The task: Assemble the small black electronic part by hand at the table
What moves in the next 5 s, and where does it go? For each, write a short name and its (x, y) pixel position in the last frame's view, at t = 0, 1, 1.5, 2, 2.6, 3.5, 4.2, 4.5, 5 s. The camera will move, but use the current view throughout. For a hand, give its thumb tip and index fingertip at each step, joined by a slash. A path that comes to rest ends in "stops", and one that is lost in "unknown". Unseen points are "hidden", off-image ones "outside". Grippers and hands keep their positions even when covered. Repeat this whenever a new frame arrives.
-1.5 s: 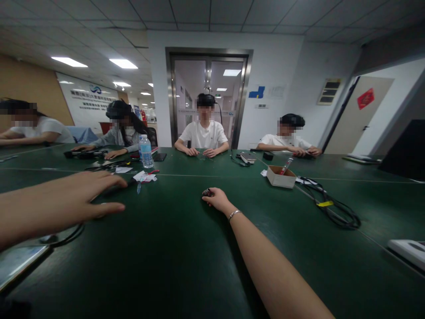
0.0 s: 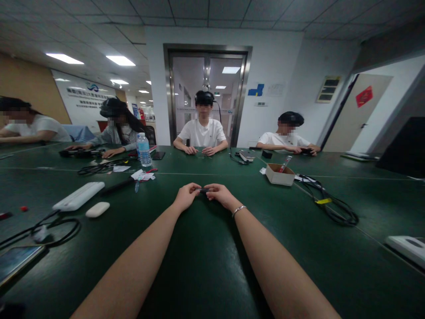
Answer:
right hand: (207, 195)/(204, 188) (206, 195)/(204, 188) (207, 189)/(205, 189) (207, 188)/(205, 190) (206, 189)/(204, 189) (206, 193)/(205, 187) (207, 188)/(207, 188) (208, 186)/(208, 188) (207, 190)/(207, 187)

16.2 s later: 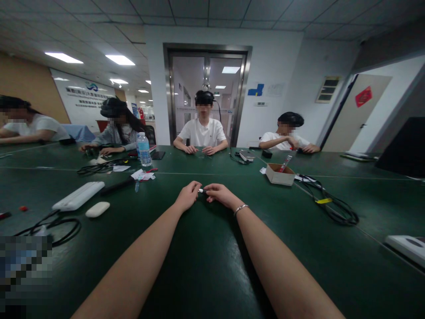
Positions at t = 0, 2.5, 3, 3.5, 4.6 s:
left hand: (200, 186)/(202, 186) (205, 222)/(203, 219) (206, 188)/(203, 190) (207, 188)/(204, 189) (201, 185)/(200, 194)

